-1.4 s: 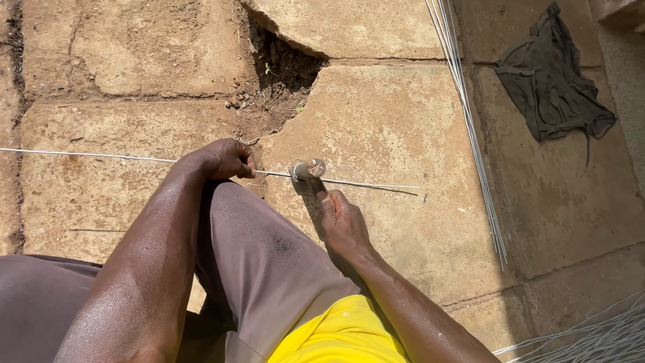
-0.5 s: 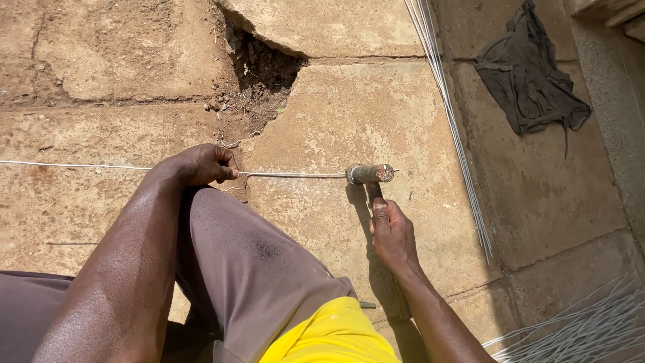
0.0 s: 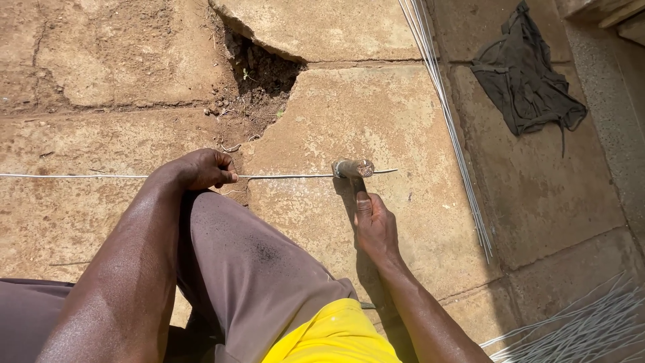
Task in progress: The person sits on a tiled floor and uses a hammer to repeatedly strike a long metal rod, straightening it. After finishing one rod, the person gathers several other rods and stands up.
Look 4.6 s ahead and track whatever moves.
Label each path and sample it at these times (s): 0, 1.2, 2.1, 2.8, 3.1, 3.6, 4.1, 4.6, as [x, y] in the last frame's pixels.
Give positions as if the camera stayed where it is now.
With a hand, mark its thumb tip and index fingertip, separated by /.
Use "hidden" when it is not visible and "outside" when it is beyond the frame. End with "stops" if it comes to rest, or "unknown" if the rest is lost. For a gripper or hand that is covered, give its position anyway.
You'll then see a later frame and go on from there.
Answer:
metal hammer: [359, 186] [396, 175] [381, 226] [379, 256] stops
single long metal rod: [176, 176] [176, 175] [213, 160] [264, 127] [204, 136] [201, 133] [205, 140] [380, 51]
left hand: [236, 182]/[229, 186] [233, 178]/[229, 185] [234, 159]/[256, 152] [153, 40]/[135, 11] [101, 54]/[157, 69] [125, 60]/[169, 86] [140, 74]/[174, 105] [291, 113]/[283, 117]
right hand: [364, 195]/[355, 206] [399, 184]/[387, 201] [365, 240]/[376, 232] [326, 181]/[321, 166] [280, 204]/[268, 173] [261, 208]/[247, 172] [256, 212]/[239, 174] [410, 170]/[409, 153]

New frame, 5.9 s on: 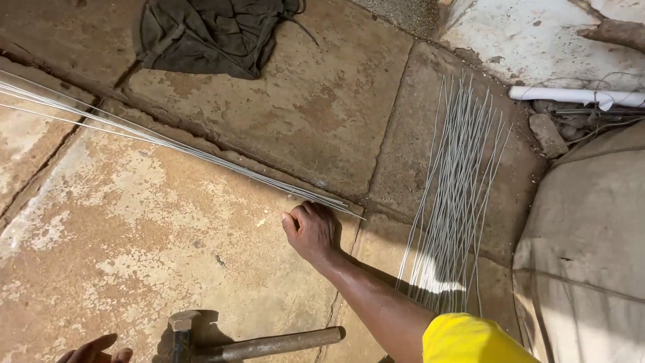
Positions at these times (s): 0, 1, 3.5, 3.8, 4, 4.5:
left hand: [126, 349]/[108, 340] [209, 275]/[202, 229] unknown
right hand: [286, 214]/[298, 222] [289, 198]/[296, 203] unknown

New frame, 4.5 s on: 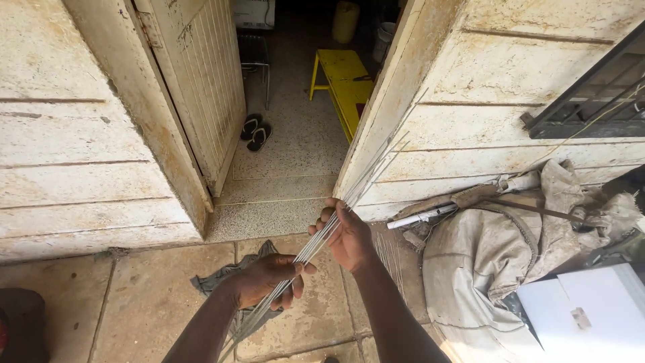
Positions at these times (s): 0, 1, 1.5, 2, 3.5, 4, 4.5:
bundle of long straight metal rods: [317, 242] [388, 269] [409, 295] [381, 316] [368, 215] [388, 229] [342, 230]
left hand: [299, 263]/[312, 270] [152, 330]/[190, 318] [195, 335]/[214, 330] [215, 361]/outside unknown
right hand: [345, 205]/[330, 198] [522, 206]/[526, 218] [555, 243]/[538, 249] [520, 257]/[498, 268] [393, 200]/[373, 195] [447, 197]/[432, 183] [372, 204]/[360, 200]

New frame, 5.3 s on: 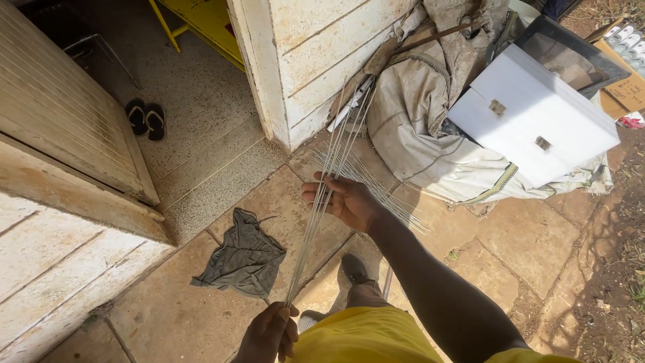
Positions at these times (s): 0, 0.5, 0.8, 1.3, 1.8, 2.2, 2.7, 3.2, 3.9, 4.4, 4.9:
bundle of long straight metal rods: [322, 197] [316, 219] [310, 225] [305, 236] [309, 246] [313, 243] [307, 241] [311, 237] [312, 256] [327, 220] [315, 216]
left hand: [282, 311]/[296, 316] [293, 315]/[304, 314] [295, 321]/[302, 321] [293, 309]/[301, 310] [295, 319]/[310, 297] [294, 291]/[305, 282] [298, 294]/[303, 283] [295, 301]/[305, 281] [304, 312]/[312, 300] [289, 316]/[298, 311] [272, 317]/[278, 298]
right hand: [330, 178]/[315, 176] [313, 205]/[304, 197] [311, 211]/[298, 200] [307, 218]/[293, 210] [316, 225]/[300, 212] [318, 240]/[304, 228] [307, 247]/[297, 238] [311, 249]/[300, 240] [309, 263]/[302, 254] [327, 214]/[321, 206] [313, 219]/[303, 216]

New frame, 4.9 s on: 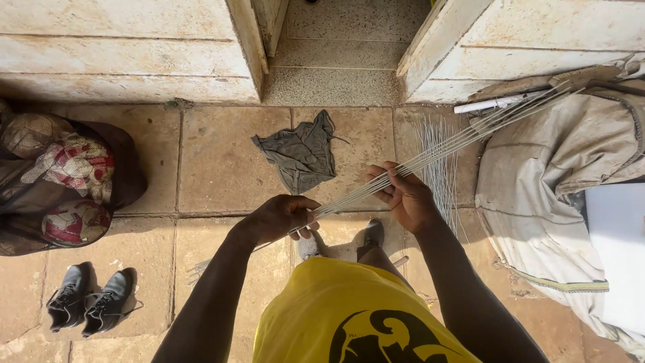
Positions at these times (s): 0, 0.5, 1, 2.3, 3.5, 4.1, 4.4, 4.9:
bundle of long straight metal rods: [403, 169] [419, 178] [409, 195] [414, 182] [420, 193] [415, 183] [431, 187] [455, 185]
left hand: [311, 217]/[320, 209] [193, 209]/[226, 191] [252, 194]/[258, 182] [245, 182]/[238, 167] [209, 181]/[226, 167] [187, 191]/[207, 168] [211, 187]/[231, 176] [255, 190]/[264, 183]
right hand: [394, 172]/[387, 164] [435, 172]/[431, 164] [436, 184]/[430, 180] [468, 171]/[463, 163] [468, 188]/[472, 183] [480, 176]/[484, 171] [488, 182]/[493, 177] [518, 173]/[531, 164]

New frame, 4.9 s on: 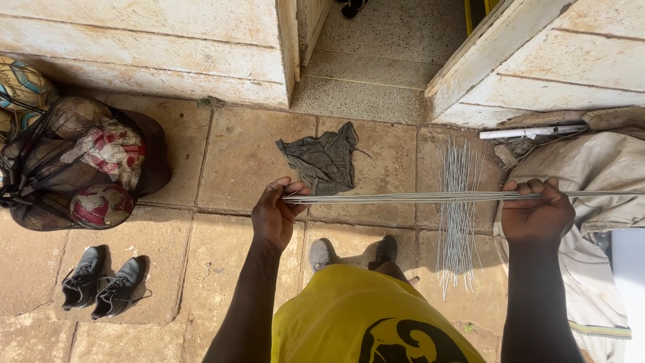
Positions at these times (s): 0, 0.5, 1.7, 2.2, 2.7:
bundle of long straight metal rods: [479, 196] [537, 200] [463, 181] [378, 171] [353, 163]
left hand: [277, 186]/[286, 180] [345, 237]/[342, 241] [332, 254]/[339, 256] [294, 228]/[300, 236] [264, 216]/[270, 223]
right hand: [542, 189]/[557, 181] [524, 198]/[531, 189] [486, 167]/[477, 161] [350, 200]/[341, 203] [350, 213]/[345, 216]

